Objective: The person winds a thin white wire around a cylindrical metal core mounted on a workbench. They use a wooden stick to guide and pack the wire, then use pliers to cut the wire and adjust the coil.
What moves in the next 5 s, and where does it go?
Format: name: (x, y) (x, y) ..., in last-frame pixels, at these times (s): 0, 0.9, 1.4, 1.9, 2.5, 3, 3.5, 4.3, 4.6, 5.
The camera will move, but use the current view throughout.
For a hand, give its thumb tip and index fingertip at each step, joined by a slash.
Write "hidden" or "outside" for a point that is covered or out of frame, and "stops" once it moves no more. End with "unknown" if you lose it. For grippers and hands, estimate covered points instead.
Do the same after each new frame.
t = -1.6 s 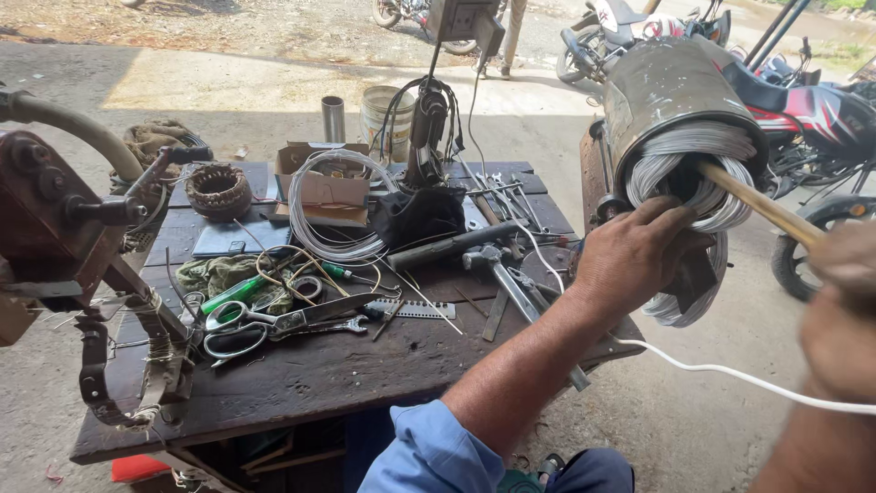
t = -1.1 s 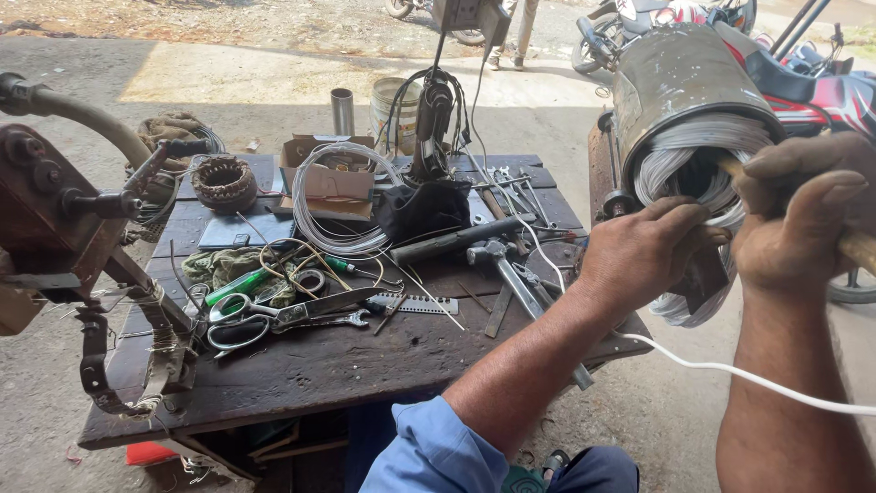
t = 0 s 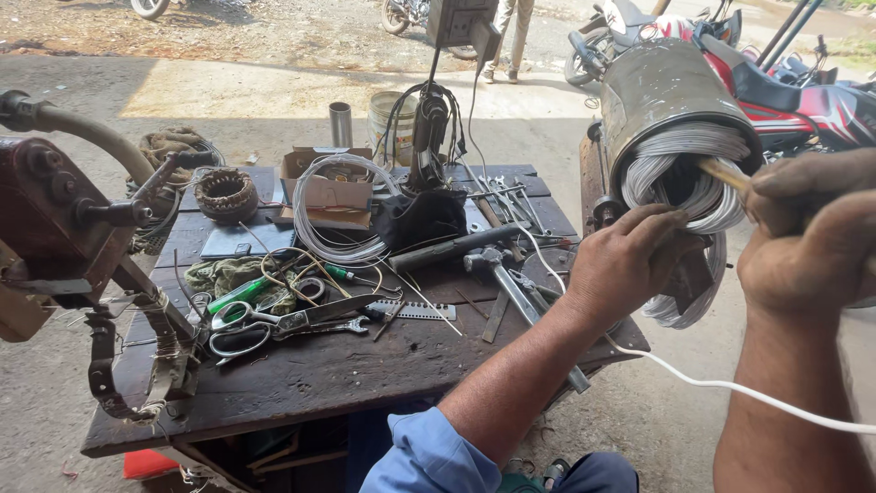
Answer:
long flat wooden stick: (801, 212) (753, 251) (836, 210) outside (726, 267) (495, 335) (521, 304) (511, 308) stops
cylindrical metal stator with white windings: (675, 130) (677, 132) (677, 128) (681, 131) (681, 131) (681, 131) (680, 135) (673, 140) (677, 136) (656, 135)
left hand: (692, 246)/(680, 215) (690, 253)/(683, 228) (677, 245)/(673, 216) (662, 293)/(648, 272) (513, 276)/(512, 266) (556, 228)/(546, 176) (646, 197)/(626, 97) (651, 170)/(658, 94) (643, 173)/(646, 94) (597, 199)/(566, 166)
right hand: (862, 215)/(773, 212) (820, 323)/(759, 297) outside/(841, 280) outside (675, 290)/(698, 285) (427, 358)/(427, 359) (433, 338)/(431, 319) (716, 296)/(752, 279) (666, 202)/(718, 163) (658, 166)/(661, 111)

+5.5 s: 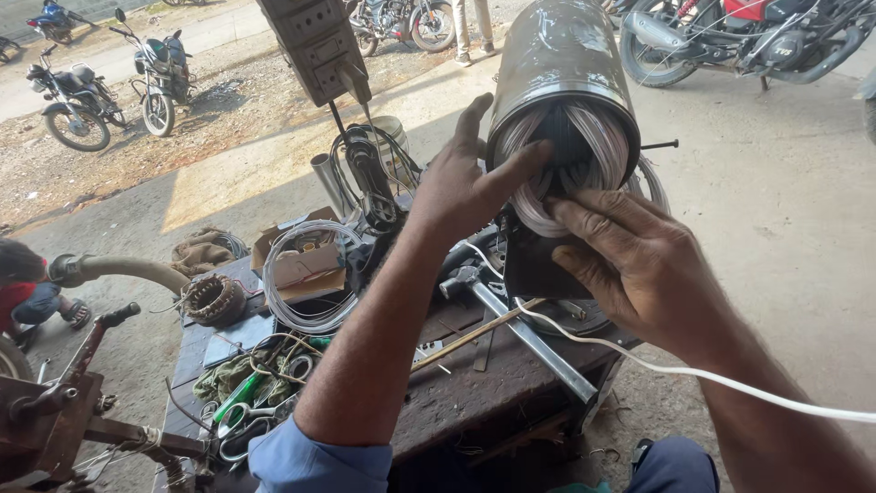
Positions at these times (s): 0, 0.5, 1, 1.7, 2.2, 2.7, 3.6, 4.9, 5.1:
long flat wooden stick: (458, 344) (458, 344) (458, 344) (463, 338) (679, 413) (725, 235) (672, 295) (700, 318) (686, 314)
cylindrical metal stator with white windings: (564, 103) (567, 104) (564, 106) (565, 120) (572, 107) (567, 97) stops
left hand: (531, 161)/(475, 105) (528, 186)/(482, 97) (518, 161)/(482, 88) (518, 160)/(495, 97) (537, 163)/(498, 81) (538, 158)/(498, 75) (528, 166)/(489, 90) (523, 164)/(483, 95) (527, 169)/(482, 116)
right hand: (560, 257)/(562, 214) (547, 267)/(541, 240) (528, 263)/(542, 242) (462, 341)/(460, 330) (657, 396)/(650, 382) (773, 284)/(739, 272) (770, 346)/(663, 333) (824, 378)/(708, 370) (696, 286)/(634, 291)

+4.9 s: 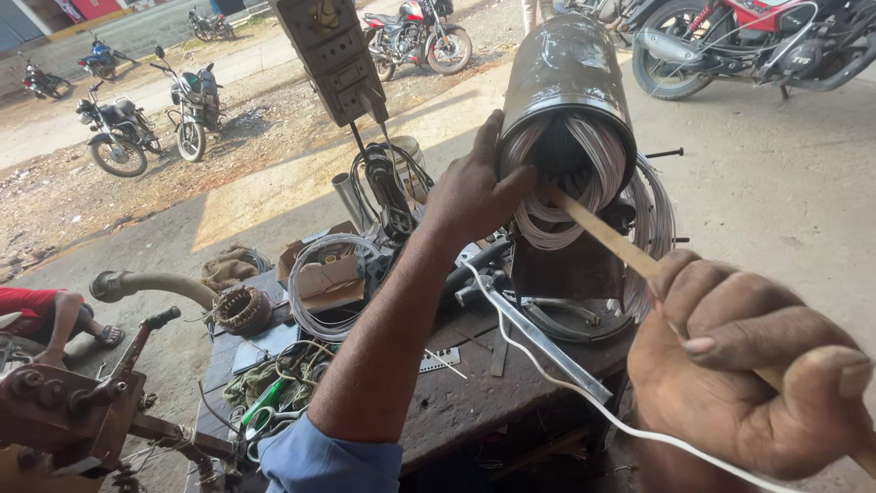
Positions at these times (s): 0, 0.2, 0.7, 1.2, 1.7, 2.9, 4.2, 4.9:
long flat wooden stick: (691, 301) (683, 301) (694, 285) (702, 339) (798, 322) (742, 308) (663, 458) (450, 374)
left hand: (533, 173)/(494, 111) (538, 178)/(494, 130) (531, 176)/(496, 138) (522, 164)/(494, 134) (518, 172)/(486, 141) (514, 166)/(486, 137) (370, 272)/(360, 257) (547, 275)/(549, 204)
right hand: (817, 358)/(709, 357) (695, 278)/(639, 286) (687, 232)/(625, 240) (708, 339)/(628, 348) (819, 370)/(707, 347) (680, 257)/(631, 270) (619, 466)/(626, 461) (477, 362)/(470, 350)

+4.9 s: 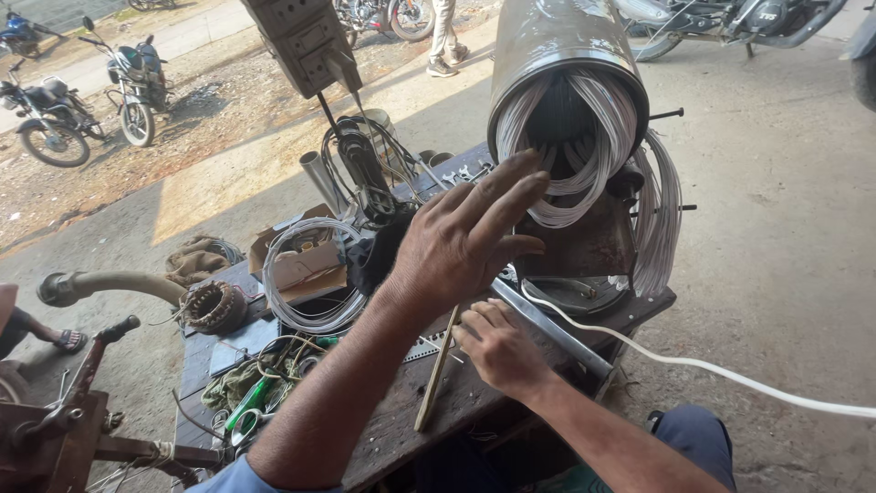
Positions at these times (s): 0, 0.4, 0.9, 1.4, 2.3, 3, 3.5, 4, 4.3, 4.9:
long flat wooden stick: (441, 359) (458, 339) stops
cylindrical metal stator with white windings: (565, 79) (565, 79) (566, 75) (566, 67) (560, 55) (565, 58) (569, 54) (567, 54) (568, 52) (561, 56)
left hand: (540, 251)/(541, 172) (534, 245)/(551, 183) (527, 217)/(530, 192) (554, 135)/(537, 73) (514, 110)/(502, 15) (532, 77)/(525, 24) (541, 109)/(531, 31) (549, 103)/(526, 27) (529, 120)/(520, 13) (525, 104)/(489, 44)
right hand: (466, 342)/(458, 331) (678, 289)/(684, 283) (601, 222)/(583, 202) (560, 207)/(570, 178) (519, 218)/(581, 91) (441, 230)/(426, 154) (469, 262)/(428, 238) (489, 246)/(470, 188) (574, 159)/(565, 130) (562, 177)/(549, 171)

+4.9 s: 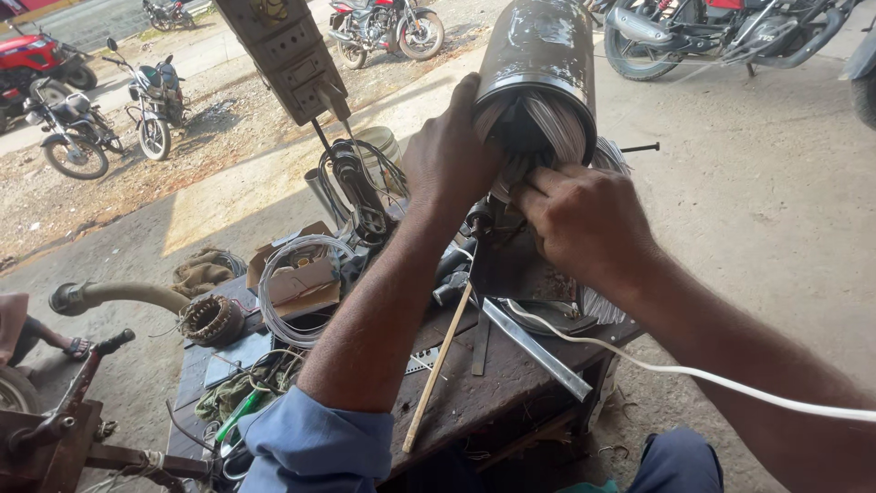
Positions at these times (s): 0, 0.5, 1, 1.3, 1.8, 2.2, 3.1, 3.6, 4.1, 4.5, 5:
cylindrical metal stator with white windings: (537, 89) (532, 86) (537, 84) (541, 84) (538, 91) (538, 87) (535, 93) (535, 94) (542, 106) (533, 98) (533, 98)
rusty swivel stand with rollers: (531, 249) (531, 249) (531, 249) (531, 249) (531, 249) (531, 249) (531, 249) (531, 249) (531, 249) (531, 249) (564, 239)
left hand: (505, 132)/(471, 76) (536, 126)/(488, 70) (571, 189)/(565, 151) (563, 185)/(560, 171) (532, 202)/(533, 187) (529, 197)/(533, 180) (540, 211)/(527, 182) (551, 223)/(532, 187) (545, 204)/(540, 192) (525, 267)/(493, 207) (529, 301)/(503, 256)
right hand: (537, 202)/(525, 197) (591, 201)/(581, 170) (632, 173)/(620, 139) (635, 174)/(651, 148) (595, 180)/(612, 177) (580, 176)/(581, 172) (558, 205)/(569, 172) (574, 189)/(577, 176) (573, 199)/(580, 176) (629, 197)/(648, 170) (622, 254)/(664, 236)

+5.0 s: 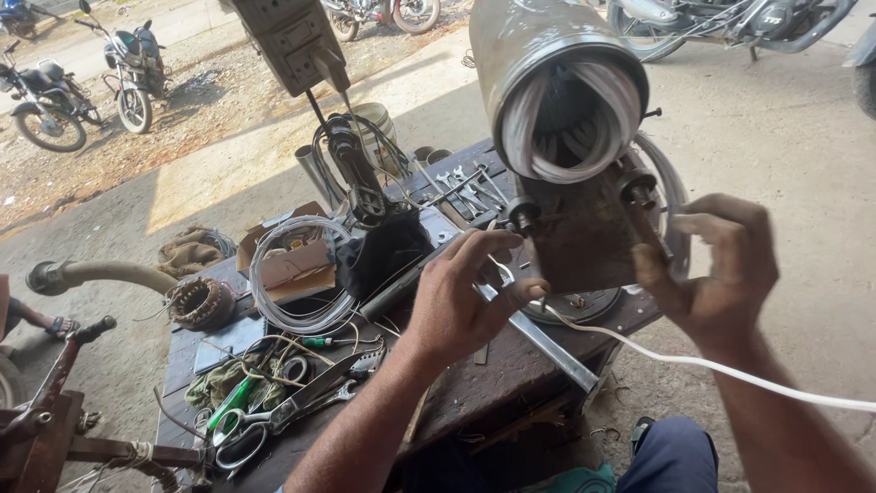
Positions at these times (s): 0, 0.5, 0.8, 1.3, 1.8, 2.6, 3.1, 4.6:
cylindrical metal stator with white windings: (554, 68) (535, 77) (536, 83) (547, 79) (571, 111) (559, 109) (636, 134) (617, 164)
rusty swivel stand with rollers: (582, 226) (586, 179) (580, 181) (598, 197) (567, 230) (532, 213) (586, 201) (608, 250)
large coil of white wire: (667, 205) (667, 205) (667, 205) (667, 205) (667, 205) (617, 230) (516, 248) (503, 219)
left hand: (543, 291)/(514, 242) (418, 254)/(402, 237) (487, 306)/(495, 263) (489, 375)/(497, 294) (504, 412)/(512, 384) (465, 427)/(471, 388) (493, 401)/(496, 357) (423, 443)/(433, 377)
right hand: (638, 242)/(683, 224) (785, 153)/(818, 162) (732, 185)/(764, 156) (636, 269)/(668, 243) (800, 166)/(783, 164) (709, 163)/(719, 149) (530, 295)/(563, 249) (704, 264)/(721, 235)

